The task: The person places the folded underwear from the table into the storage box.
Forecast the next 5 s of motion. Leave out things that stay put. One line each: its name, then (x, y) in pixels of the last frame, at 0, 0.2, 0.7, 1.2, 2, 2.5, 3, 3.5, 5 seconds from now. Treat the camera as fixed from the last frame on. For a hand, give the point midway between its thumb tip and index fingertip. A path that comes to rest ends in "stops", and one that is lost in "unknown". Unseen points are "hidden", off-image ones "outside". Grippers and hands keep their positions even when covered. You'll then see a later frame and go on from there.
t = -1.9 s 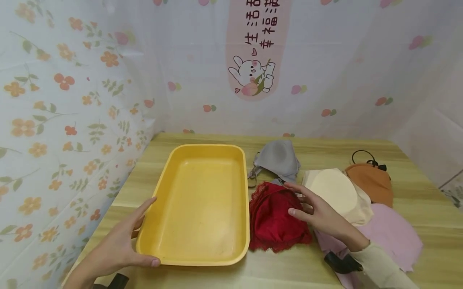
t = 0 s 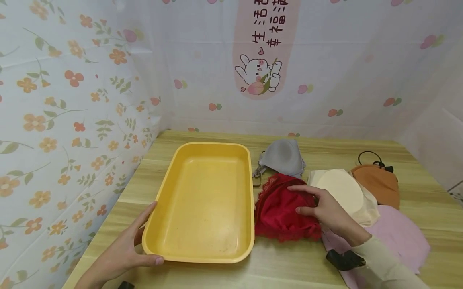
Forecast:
red lace bra: (287, 207) (290, 202) (292, 192) (281, 186) (251, 178) (233, 171) (219, 164) (210, 163) (197, 167)
right hand: (294, 200) (299, 195) (300, 184) (289, 178) (264, 171) (246, 164) (235, 157) (225, 156) (212, 164)

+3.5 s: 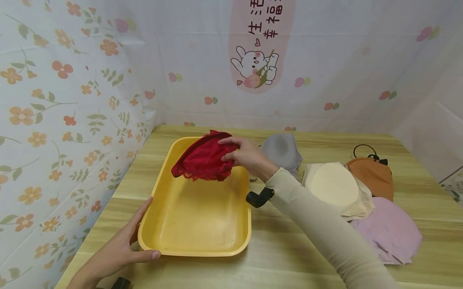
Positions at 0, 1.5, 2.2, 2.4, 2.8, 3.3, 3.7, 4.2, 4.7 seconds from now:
red lace bra: (205, 158) (193, 162) (194, 164) stops
right hand: (221, 151) (208, 159) (206, 158) (207, 155) (212, 146) (226, 136) (249, 127) (275, 129) (287, 130)

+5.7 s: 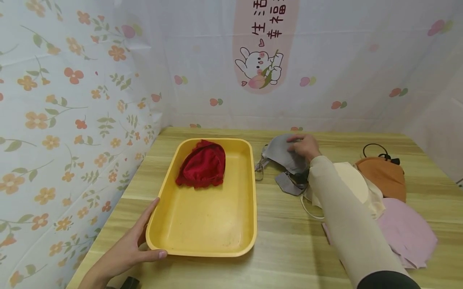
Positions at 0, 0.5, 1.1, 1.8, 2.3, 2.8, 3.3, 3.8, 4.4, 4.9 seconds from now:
gray bra: (285, 154) (284, 154) (282, 155) (281, 152) (281, 145) (284, 136) (281, 126) (281, 116) (273, 104) (248, 104)
right hand: (291, 145) (290, 149) (290, 148) (290, 144) (291, 135) (292, 126) (290, 116) (289, 104) (280, 92) (257, 96)

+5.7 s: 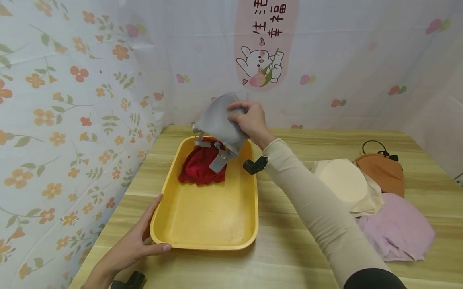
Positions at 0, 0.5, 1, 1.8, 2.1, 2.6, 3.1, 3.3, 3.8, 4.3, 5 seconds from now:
gray bra: (222, 122) (211, 139) (205, 152) (207, 159) (208, 160) (209, 159) (213, 158) stops
right hand: (231, 113) (217, 130) (209, 147) (211, 156) (212, 157) (213, 155) (223, 147) (228, 142) (249, 138) (277, 152) (324, 158)

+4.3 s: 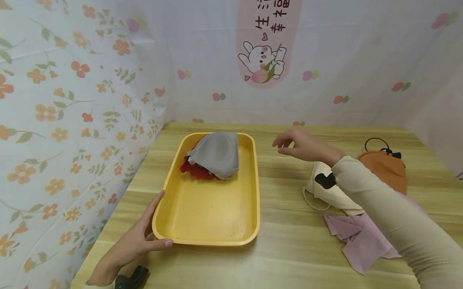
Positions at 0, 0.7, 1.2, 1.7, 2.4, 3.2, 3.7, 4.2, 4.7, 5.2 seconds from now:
cream padded bra: (333, 191) (333, 191) (333, 191) (343, 187) (325, 178) (305, 166) (285, 163) (264, 162) (238, 175) (224, 196)
right hand: (279, 149) (326, 156) (338, 167) (337, 176) (327, 165) (315, 154) (298, 153) (280, 153) (254, 168) (237, 189)

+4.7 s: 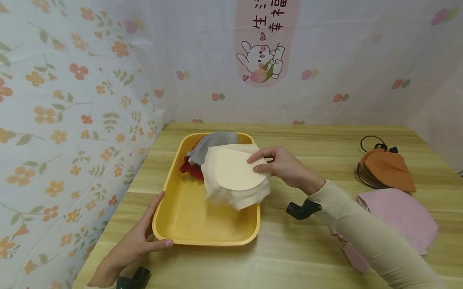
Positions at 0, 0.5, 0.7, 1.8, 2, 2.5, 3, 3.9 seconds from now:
cream padded bra: (236, 174) (222, 196) (217, 199) (206, 207) stops
right hand: (253, 167) (237, 188) (232, 191) (224, 205) (223, 207) (224, 201) (241, 174) (304, 121)

